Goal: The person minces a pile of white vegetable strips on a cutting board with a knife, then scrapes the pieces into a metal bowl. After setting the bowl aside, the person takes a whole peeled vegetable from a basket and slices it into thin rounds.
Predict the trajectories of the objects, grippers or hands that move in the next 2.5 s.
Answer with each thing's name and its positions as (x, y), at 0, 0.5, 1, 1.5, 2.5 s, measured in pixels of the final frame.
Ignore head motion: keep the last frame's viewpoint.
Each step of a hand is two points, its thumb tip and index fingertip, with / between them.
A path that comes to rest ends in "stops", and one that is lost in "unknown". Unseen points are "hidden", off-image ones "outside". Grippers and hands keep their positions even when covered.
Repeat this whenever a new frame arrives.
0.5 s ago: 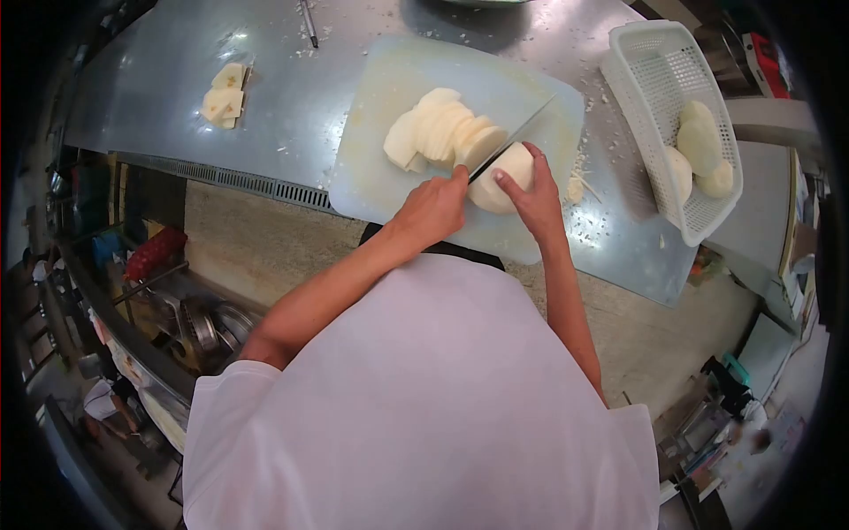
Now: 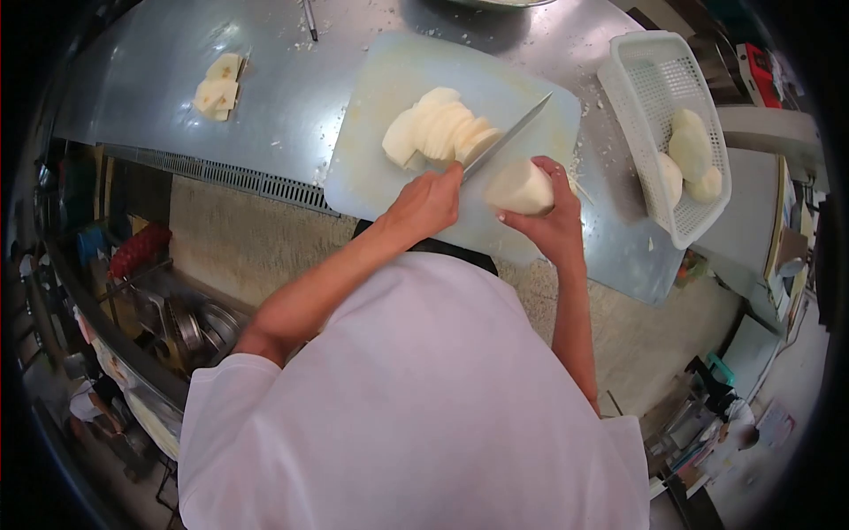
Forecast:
kitchen knife: (504, 138) (500, 142) (527, 147) (543, 137) (544, 145)
left hand: (452, 185)/(447, 180) (445, 201)/(450, 179) (470, 195)/(480, 177) (484, 188)/(494, 168) (470, 208)/(480, 187)
right hand: (503, 211)/(533, 161) (525, 185)/(528, 170) (523, 174)/(520, 162) (529, 178)/(526, 166) (532, 175)/(529, 166)

